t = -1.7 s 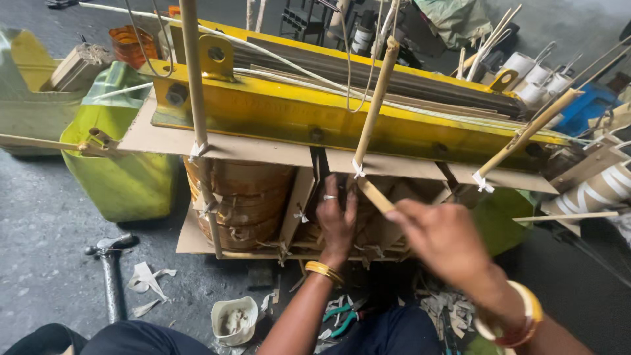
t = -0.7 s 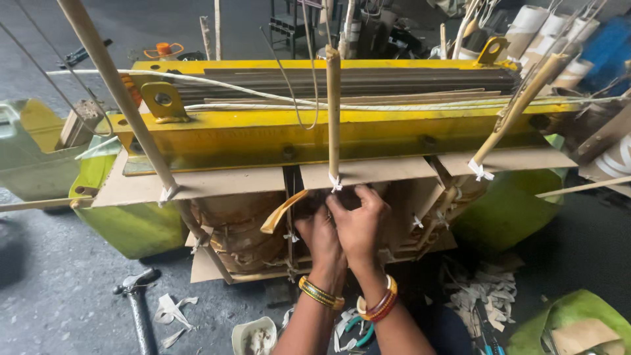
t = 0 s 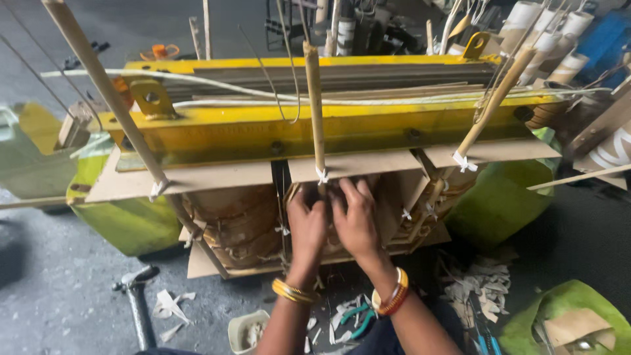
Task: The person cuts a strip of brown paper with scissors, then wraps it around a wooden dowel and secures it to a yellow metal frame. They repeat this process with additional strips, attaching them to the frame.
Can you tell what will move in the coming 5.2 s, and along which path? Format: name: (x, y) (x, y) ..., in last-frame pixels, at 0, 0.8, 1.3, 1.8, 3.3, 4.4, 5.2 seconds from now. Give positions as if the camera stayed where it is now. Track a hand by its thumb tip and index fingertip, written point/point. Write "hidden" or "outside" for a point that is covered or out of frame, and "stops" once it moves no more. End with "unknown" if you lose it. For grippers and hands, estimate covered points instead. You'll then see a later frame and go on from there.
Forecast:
narrow brown paper strip: (291, 193) (342, 196) (300, 219) (290, 182) (298, 208) hidden (340, 198)
left hand: (317, 204)/(314, 189) (334, 205)/(308, 184) (317, 205)/(317, 195) (317, 194)/(314, 185) (318, 204)/(321, 202) (316, 196)/(310, 186) (315, 196)/(317, 187)
right hand: (334, 198)/(338, 186) (347, 216)/(360, 206) (293, 230)/(305, 213) (322, 196)/(335, 191) (295, 221)/(306, 215) (287, 323)/(287, 314) (244, 350)/(244, 332)

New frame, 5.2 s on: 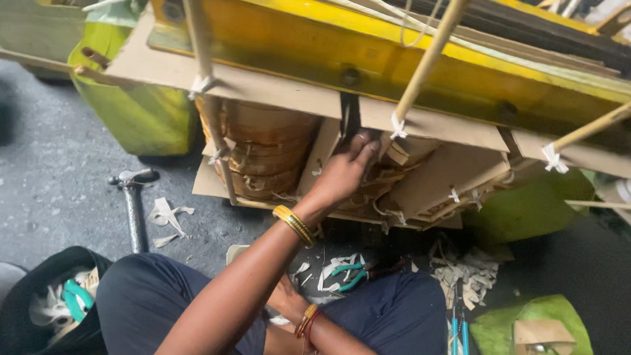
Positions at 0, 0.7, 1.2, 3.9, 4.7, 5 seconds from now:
narrow brown paper strip: (396, 153) (388, 144) (382, 141) hidden hidden hidden
left hand: (371, 144)/(370, 134) (380, 142)/(379, 135) (374, 150)/(374, 135) (146, 309)/(134, 305) outside outside
right hand: (245, 277)/(246, 260) (395, 165)/(383, 157) (396, 178)/(381, 162) unknown

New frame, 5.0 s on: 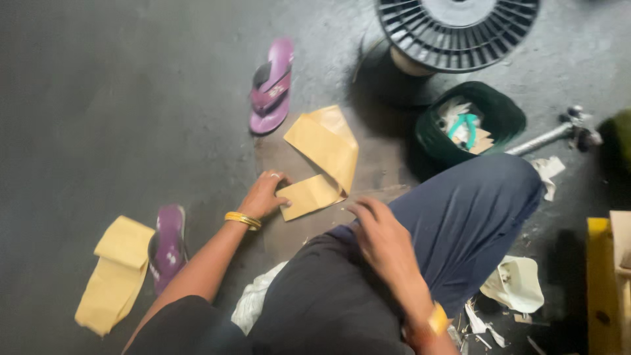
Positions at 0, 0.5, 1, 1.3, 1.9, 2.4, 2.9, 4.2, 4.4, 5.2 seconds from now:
long wide brown paper strip: (323, 160) (313, 153) (310, 150) (304, 151) (306, 164) (403, 243) outside outside outside outside
left hand: (289, 204)/(289, 182) (298, 195)/(300, 185) (294, 190)/(295, 183) (288, 201)/(287, 188) (305, 202)/(297, 194) (358, 213)/(360, 191) (489, 110)/(483, 124) outside outside outside
right hand: (360, 230)/(357, 207) (329, 207)/(310, 182) (320, 194)/(309, 178) (311, 191)/(308, 183) (316, 188)/(312, 182) (447, 211)/(446, 214) outside/(462, 330) outside outside outside

